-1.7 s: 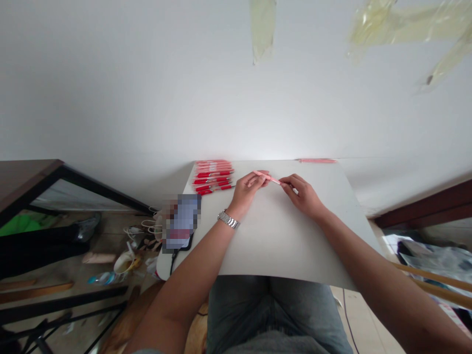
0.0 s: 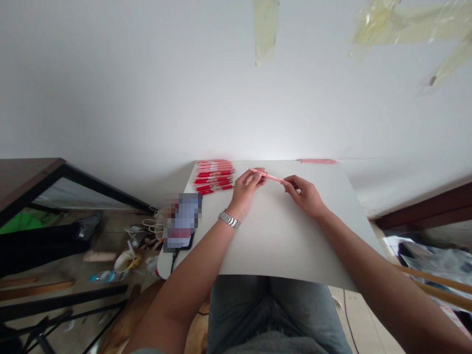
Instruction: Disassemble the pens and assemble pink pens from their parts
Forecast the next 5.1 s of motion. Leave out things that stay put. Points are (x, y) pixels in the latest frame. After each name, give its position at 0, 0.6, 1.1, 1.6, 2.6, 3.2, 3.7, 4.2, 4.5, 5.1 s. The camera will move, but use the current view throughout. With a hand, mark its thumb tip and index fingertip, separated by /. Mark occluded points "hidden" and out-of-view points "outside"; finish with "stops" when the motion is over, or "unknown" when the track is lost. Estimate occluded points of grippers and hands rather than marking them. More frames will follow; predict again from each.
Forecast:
pink pen: (270, 176) (270, 177) (270, 176) (269, 177) (270, 177) (270, 177) (270, 178) (268, 177) (268, 177) (280, 176)
left hand: (261, 173)/(264, 174) (261, 173)/(264, 172) (260, 173)/(263, 172) (261, 174)/(264, 171) (258, 172)/(264, 170) (259, 171)/(264, 172) (260, 172)/(265, 173) (254, 170)/(258, 170) (253, 169)/(256, 169) (269, 179)/(266, 178)
right hand: (284, 184)/(283, 185) (286, 183)/(284, 187) (283, 186)/(286, 182) (286, 183)/(284, 187) (286, 183)/(285, 187) (283, 185)/(283, 184) (284, 185)/(282, 189) (282, 186)/(282, 182) (282, 187)/(282, 185) (299, 172)/(296, 174)

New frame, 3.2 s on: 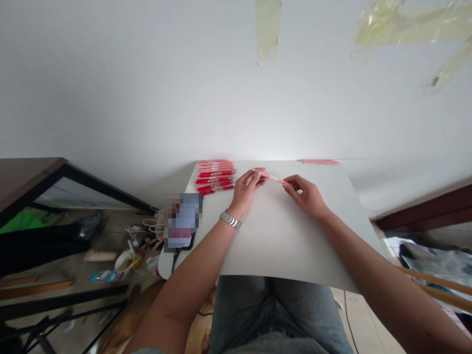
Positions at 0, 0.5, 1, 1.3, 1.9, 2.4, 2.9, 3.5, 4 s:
pink pen: (271, 177) (271, 178) (269, 177) (269, 177) (281, 176) (284, 191) stops
left hand: (260, 172)/(265, 172) (261, 173)/(266, 174) (255, 170)/(259, 170) (254, 169)/(258, 169) (270, 179)/(267, 179) (283, 193)/(284, 190) (287, 199)/(283, 193) stops
right hand: (284, 186)/(285, 185) (285, 186)/(283, 189) (284, 186)/(283, 182) (283, 187)/(283, 185) (300, 172)/(297, 174) (298, 174)/(294, 179) (293, 177)/(288, 180) (288, 182)/(289, 169) (287, 183)/(287, 171)

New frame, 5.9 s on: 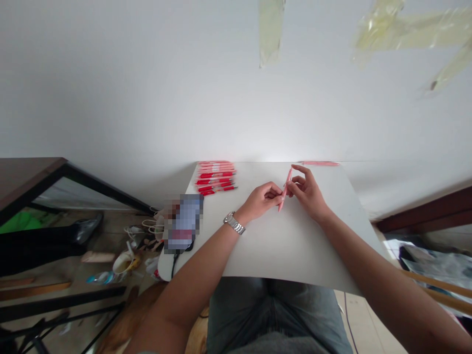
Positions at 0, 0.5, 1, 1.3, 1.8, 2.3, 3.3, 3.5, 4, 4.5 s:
pink pen: (285, 189) (284, 185) (298, 177) (305, 171) (320, 168) stops
left hand: (287, 199)/(281, 199) (285, 196)/(282, 196) (272, 188)/(272, 189) stops
right hand: (288, 183)/(292, 168) (289, 182)/(288, 182) (300, 171)/(298, 173) (304, 168)/(304, 167) (322, 171)/(319, 170) (320, 169)/(317, 166) (303, 175)/(307, 178) (302, 176)/(307, 180) (298, 176)/(303, 177) (297, 176)/(301, 177)

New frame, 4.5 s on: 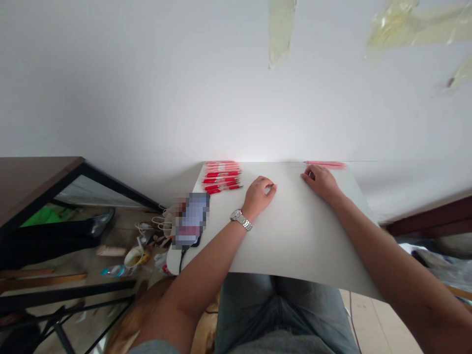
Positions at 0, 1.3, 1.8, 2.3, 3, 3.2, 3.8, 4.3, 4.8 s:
red pen with clear barrel: hidden hidden hidden (223, 175) (223, 175) (224, 174) (258, 160) (280, 167) (275, 165)
left hand: (275, 186)/(275, 189) (203, 168)/(205, 179) (205, 176)/(206, 183) (199, 168)/(201, 172) (218, 174)/(220, 174) (218, 175)/(219, 174) (255, 167)/(252, 168) (282, 174)/(279, 171) (273, 173)/(273, 170)

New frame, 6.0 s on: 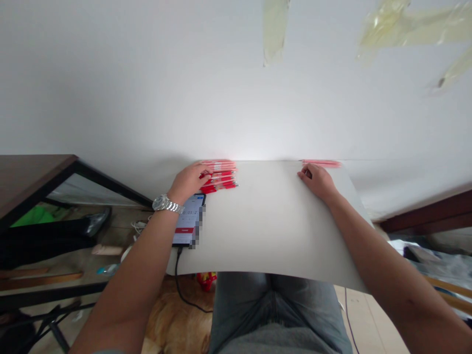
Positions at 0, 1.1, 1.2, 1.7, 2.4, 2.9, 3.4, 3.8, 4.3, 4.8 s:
pink pen: hidden (222, 161) (222, 161) (221, 160) (257, 166) (275, 170) stops
left hand: (210, 176)/(214, 173) (213, 165)/(217, 163) (213, 165)/(217, 163) (214, 164)/(215, 163) (257, 172)/(255, 171) (279, 176)/(275, 174) (277, 174)/(274, 171) (277, 174)/(274, 171) (279, 176)/(277, 173) (280, 177)/(277, 174)
right hand: (300, 174)/(304, 176) (300, 174)/(303, 176) (300, 174)/(303, 176) (299, 174)/(303, 176) (299, 174)/(304, 176) (299, 174)/(304, 177) (298, 174)/(302, 176) (286, 176)/(288, 180) (280, 181)/(281, 183) (279, 184)/(280, 182)

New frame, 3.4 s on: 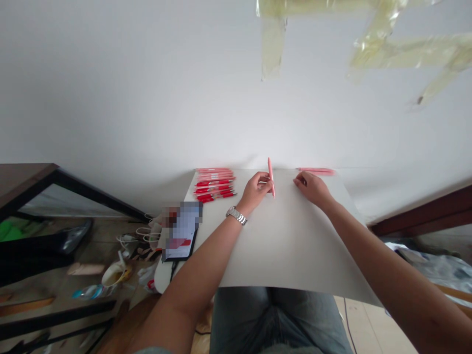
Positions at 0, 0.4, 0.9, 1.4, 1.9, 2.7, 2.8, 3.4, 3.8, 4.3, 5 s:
left hand: (275, 182)/(271, 179) (276, 182)/(272, 179) (278, 184)/(274, 181) (278, 185)/(275, 182) (279, 186)/(275, 183) (265, 174)/(271, 179) (265, 175)/(271, 178) (265, 175)/(270, 173) (268, 177)/(275, 180) stops
right hand: (295, 181)/(298, 184) (284, 184)/(286, 188) (278, 189)/(279, 191) (277, 192)/(278, 190) (277, 192)/(278, 191) (280, 190)/(281, 192) (281, 189)/(280, 192) (284, 187)/(280, 194) (284, 189)/(278, 193) (282, 190)/(280, 197) (282, 191)/(282, 196)

